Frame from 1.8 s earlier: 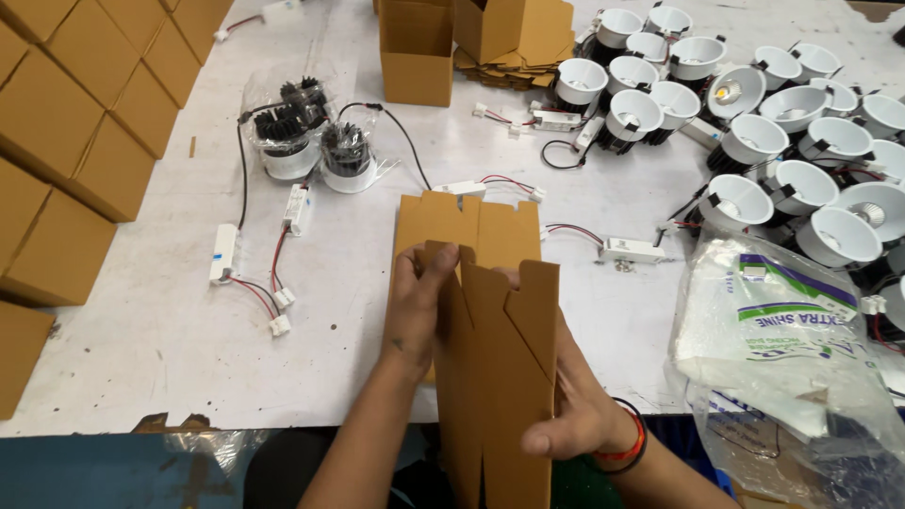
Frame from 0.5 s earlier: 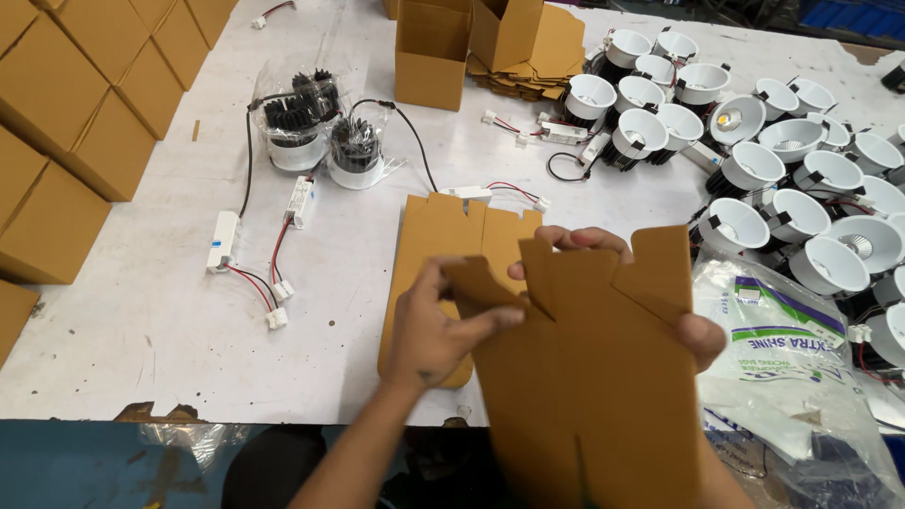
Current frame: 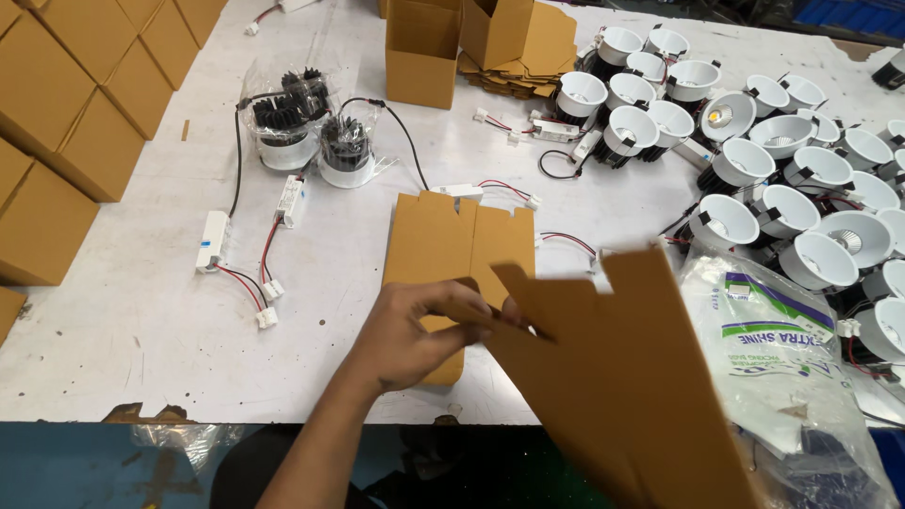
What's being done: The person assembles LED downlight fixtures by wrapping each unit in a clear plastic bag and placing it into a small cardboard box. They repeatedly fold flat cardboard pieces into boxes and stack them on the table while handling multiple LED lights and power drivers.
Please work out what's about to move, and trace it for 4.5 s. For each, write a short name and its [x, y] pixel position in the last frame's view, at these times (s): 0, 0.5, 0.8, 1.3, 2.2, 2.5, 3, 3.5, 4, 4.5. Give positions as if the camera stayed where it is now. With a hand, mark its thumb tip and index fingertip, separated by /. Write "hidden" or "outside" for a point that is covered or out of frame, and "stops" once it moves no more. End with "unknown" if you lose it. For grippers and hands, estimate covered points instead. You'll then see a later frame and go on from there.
brown cardboard folding box: [615, 382] [669, 419] [589, 360] [539, 328] [542, 274] [549, 298] [578, 248] [590, 333] [550, 360] [557, 369]
left hand: [487, 338]/[489, 319] [483, 393]/[483, 375] [476, 363]/[437, 226] [502, 404]/[455, 210] [492, 293]/[426, 215] [515, 391]/[507, 257] [573, 305]/[518, 237] [553, 351]/[512, 294] [537, 349]/[547, 296] [520, 348]/[524, 321]
right hand: [695, 307]/[544, 263] [706, 288]/[593, 290] [628, 321]/[580, 294] [619, 335]/[572, 270] [657, 251]/[654, 196] [687, 311]/[623, 202] [633, 306]/[632, 210] [621, 358]/[629, 300] [588, 344]/[564, 306] [581, 362]/[575, 300]

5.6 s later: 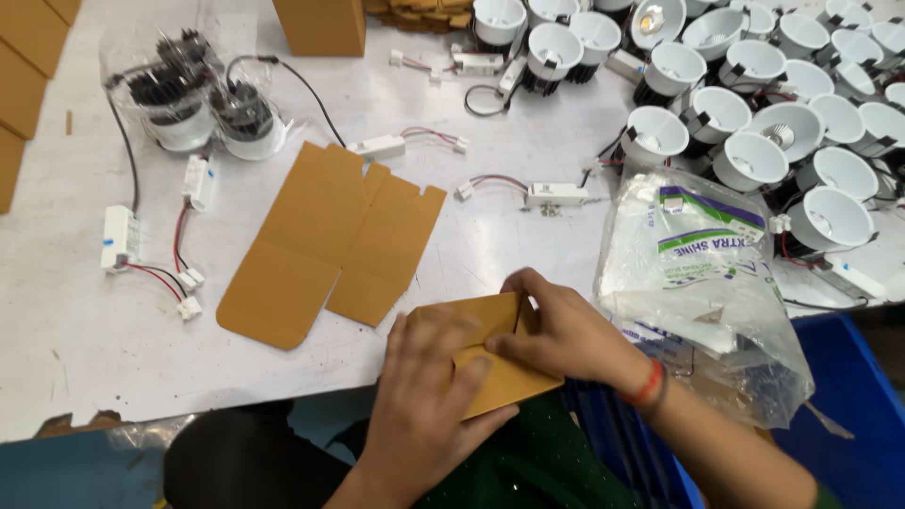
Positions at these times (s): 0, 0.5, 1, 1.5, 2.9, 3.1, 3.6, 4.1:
brown cardboard folding box: [484, 353] [457, 239] [473, 239] [477, 121] outside stops
brown cardboard folding box: [331, 245] [331, 245] [331, 245] [366, 254] [420, 268] [465, 272] [529, 291] [541, 312]
left hand: [515, 409]/[476, 351] [450, 380]/[435, 332] [334, 265]/[314, 265] [332, 239]/[314, 231] [335, 205]/[314, 143] [391, 230]/[317, 171] [430, 276]/[430, 258] [428, 290]/[431, 267]
right hand: [492, 345]/[505, 291] [523, 340]/[537, 333] [451, 263]/[455, 263] [502, 165]/[469, 151] [467, 369]/[407, 163] [571, 279]/[438, 150] [575, 218]/[460, 175] [483, 227]/[453, 200]

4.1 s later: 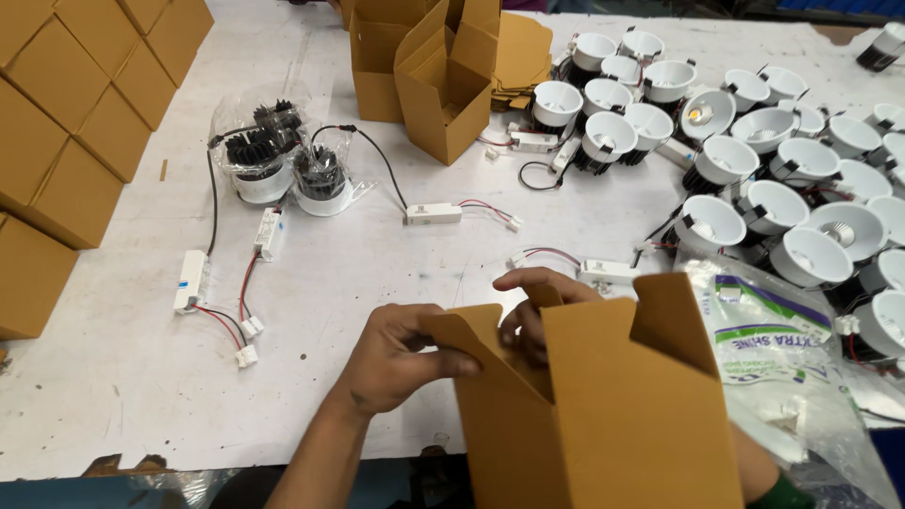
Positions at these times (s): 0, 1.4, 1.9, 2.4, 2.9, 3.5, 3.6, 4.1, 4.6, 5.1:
brown cardboard folding box: [594, 403] [458, 287] [496, 330] [448, 292] [481, 255] [483, 341] [491, 338] [483, 381] [470, 373] [463, 383]
left hand: [470, 367]/[474, 343] [448, 333]/[458, 286] [481, 475]/[461, 319] [425, 356]/[374, 284] [443, 347]/[384, 250] [458, 371]/[405, 320] [454, 383]/[403, 330] [444, 417]/[402, 352] [370, 401]/[414, 354] [450, 377]/[440, 360]
right hand: [531, 309]/[498, 279] [443, 366]/[469, 254] [504, 421]/[514, 317] [544, 345]/[581, 246] [519, 320]/[540, 226] [527, 353]/[541, 270] [524, 363]/[540, 283] [596, 405]/[551, 353] [600, 365]/[550, 369] [502, 379]/[511, 361]

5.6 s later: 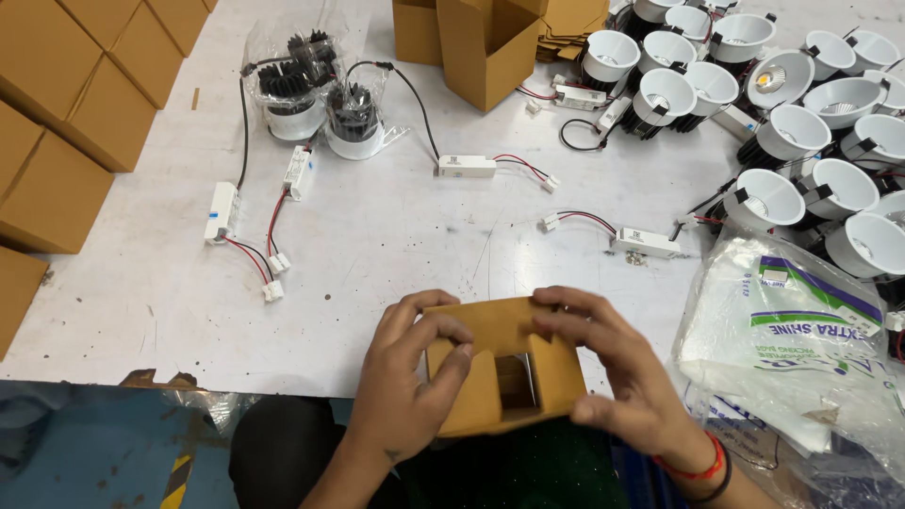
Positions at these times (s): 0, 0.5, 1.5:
brown cardboard folding box: [502, 368] [512, 370] [496, 267]
left hand: [470, 355]/[467, 345] [500, 404]/[473, 350] [450, 376]/[394, 300]
right hand: [578, 414]/[541, 335] [529, 365]/[542, 295] [542, 355]/[558, 343]

